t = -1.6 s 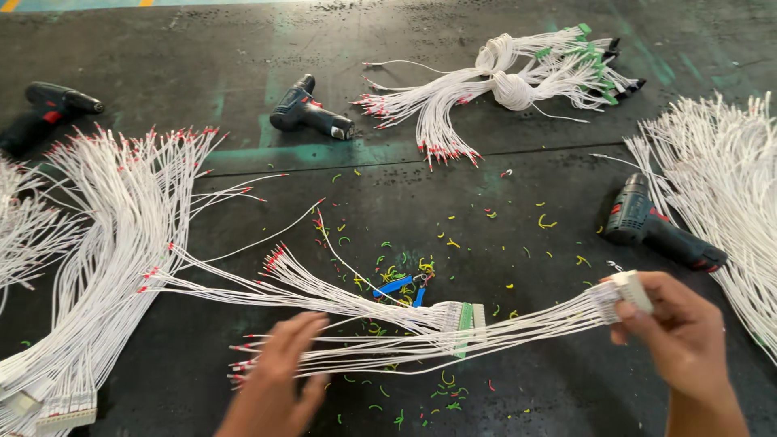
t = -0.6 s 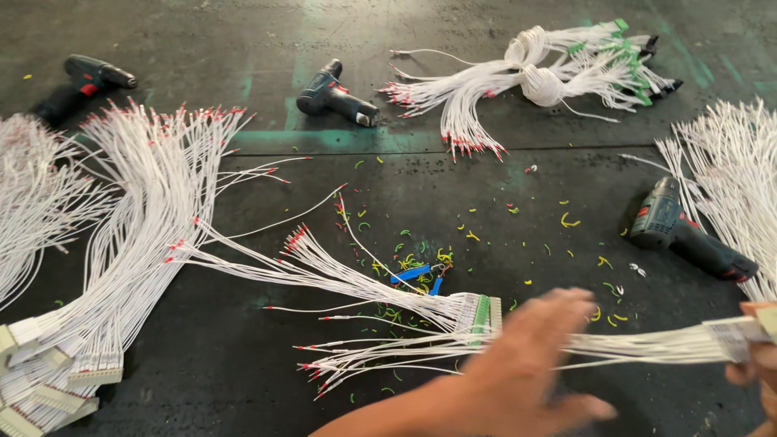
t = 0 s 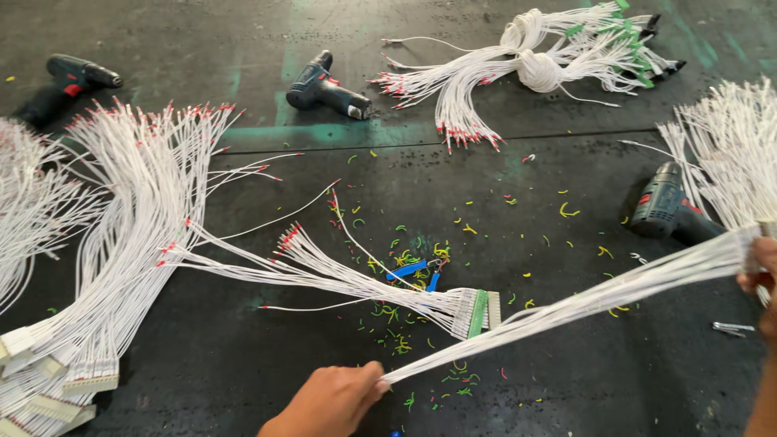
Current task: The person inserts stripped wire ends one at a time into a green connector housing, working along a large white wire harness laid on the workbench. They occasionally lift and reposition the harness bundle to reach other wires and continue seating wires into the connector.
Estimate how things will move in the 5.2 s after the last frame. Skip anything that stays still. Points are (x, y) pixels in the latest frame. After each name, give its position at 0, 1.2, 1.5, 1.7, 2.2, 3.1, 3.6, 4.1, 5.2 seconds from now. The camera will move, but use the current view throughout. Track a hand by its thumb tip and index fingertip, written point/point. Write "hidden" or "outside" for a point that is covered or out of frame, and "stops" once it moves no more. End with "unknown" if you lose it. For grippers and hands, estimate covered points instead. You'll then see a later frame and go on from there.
white wire harness with beige connector: (546, 318) (574, 295) (564, 288) (564, 283) stops
left hand: (389, 389)/(372, 386) (446, 331)/(438, 320) (437, 303)/(441, 300) (419, 303)/(428, 297) (430, 317)/(430, 311) (436, 329)/(435, 322) (439, 328)/(439, 321) (440, 344)/(439, 335) (440, 325)/(438, 319)
right hand: (732, 237)/(731, 233) (450, 352)/(452, 337) (433, 351)/(434, 328) (443, 341)/(442, 333) (458, 327)/(457, 326) (458, 331)/(459, 329) (458, 334)/(456, 330) (463, 326)/(458, 326) (457, 329)/(458, 330)

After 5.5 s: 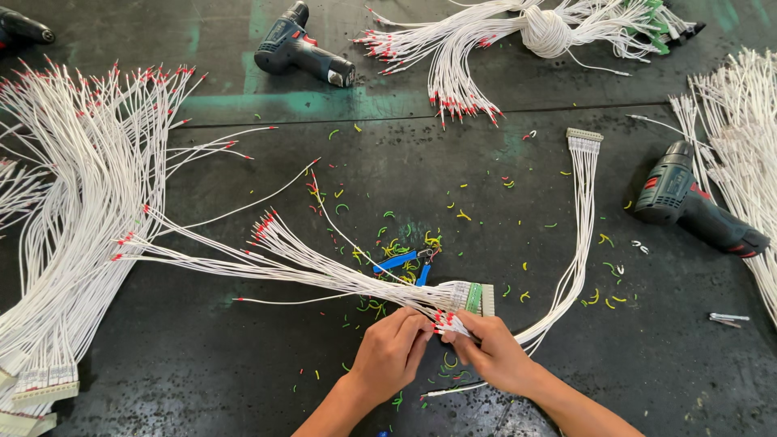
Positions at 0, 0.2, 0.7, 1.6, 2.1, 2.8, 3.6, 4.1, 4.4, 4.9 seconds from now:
white wire harness with beige connector: (571, 286) (571, 286) (569, 284) (574, 285) (579, 295) (582, 298) (579, 293) (577, 292) stops
left hand: (427, 334)/(425, 329) (427, 336)/(426, 330) (427, 338)/(427, 331) (424, 324)/(425, 313) (423, 327)/(420, 322) (432, 341)/(432, 337) (434, 341)/(432, 326) (428, 335)/(423, 331) (429, 334)/(428, 335) (428, 332)/(430, 332)

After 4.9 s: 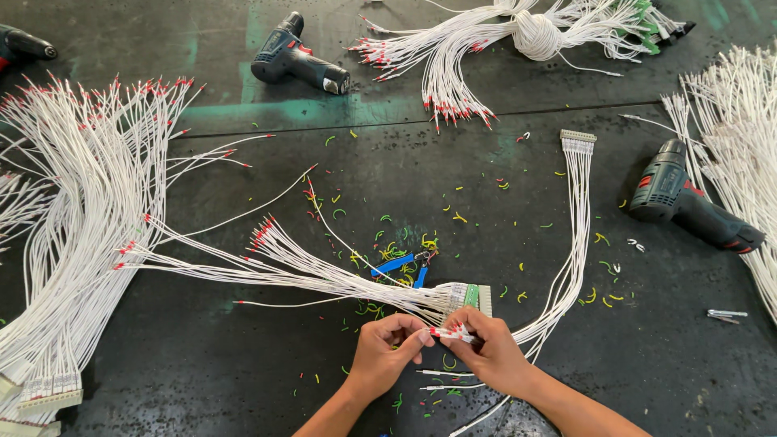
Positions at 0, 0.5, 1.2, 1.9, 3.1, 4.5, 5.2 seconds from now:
left hand: (425, 334)/(427, 333) (423, 340)/(423, 336) (429, 349)/(427, 334) (423, 339)/(423, 331) (427, 349)/(426, 342) (425, 343)/(423, 337) (422, 339)/(421, 325)

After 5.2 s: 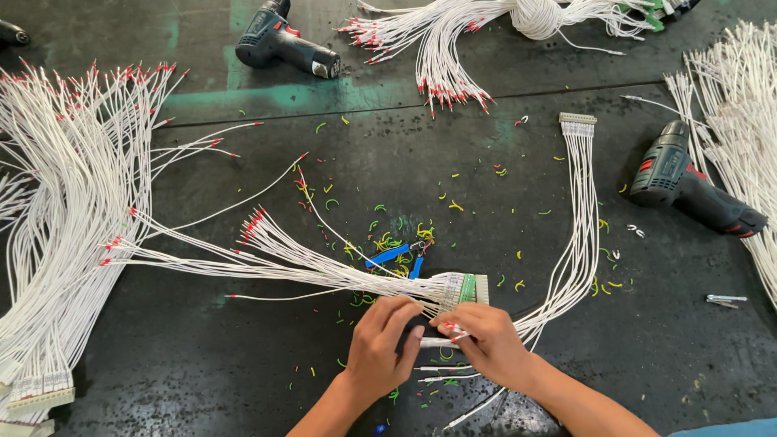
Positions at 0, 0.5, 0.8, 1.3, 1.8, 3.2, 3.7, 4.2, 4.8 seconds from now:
left hand: (417, 330)/(416, 316) (430, 340)/(429, 328) (423, 334)/(421, 326) (420, 333)/(418, 327) (425, 338)/(423, 328) (425, 338)/(423, 322) (420, 331)/(417, 325) (420, 338)/(418, 334) (422, 332)/(422, 310)
right hand: (452, 334)/(438, 322) (455, 350)/(432, 331) (439, 334)/(449, 331) (441, 332)/(447, 332) (446, 326)/(443, 326) (443, 339)/(442, 334) (441, 330)/(442, 327) stops

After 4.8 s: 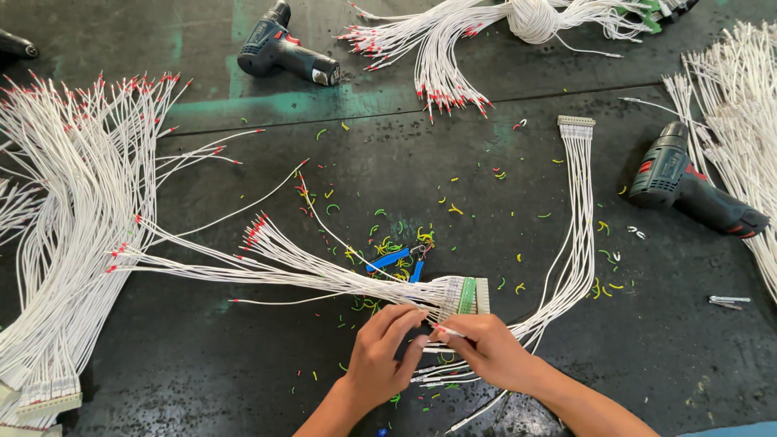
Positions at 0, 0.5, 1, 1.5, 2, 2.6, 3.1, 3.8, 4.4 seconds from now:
left hand: (421, 337)/(421, 314) (415, 330)/(413, 323) (417, 336)/(419, 328) (420, 339)/(423, 327) (421, 335)/(419, 328) (423, 341)/(422, 333) (420, 337)/(419, 328) (430, 340)/(428, 330) (423, 340)/(422, 333)
right hand: (442, 336)/(441, 338) (444, 332)/(437, 328) (442, 334)/(445, 336) (441, 331)/(439, 335) (441, 338)/(443, 335) (440, 337)/(440, 341) (456, 325)/(454, 307) (448, 341)/(450, 336) (446, 338)/(447, 335)

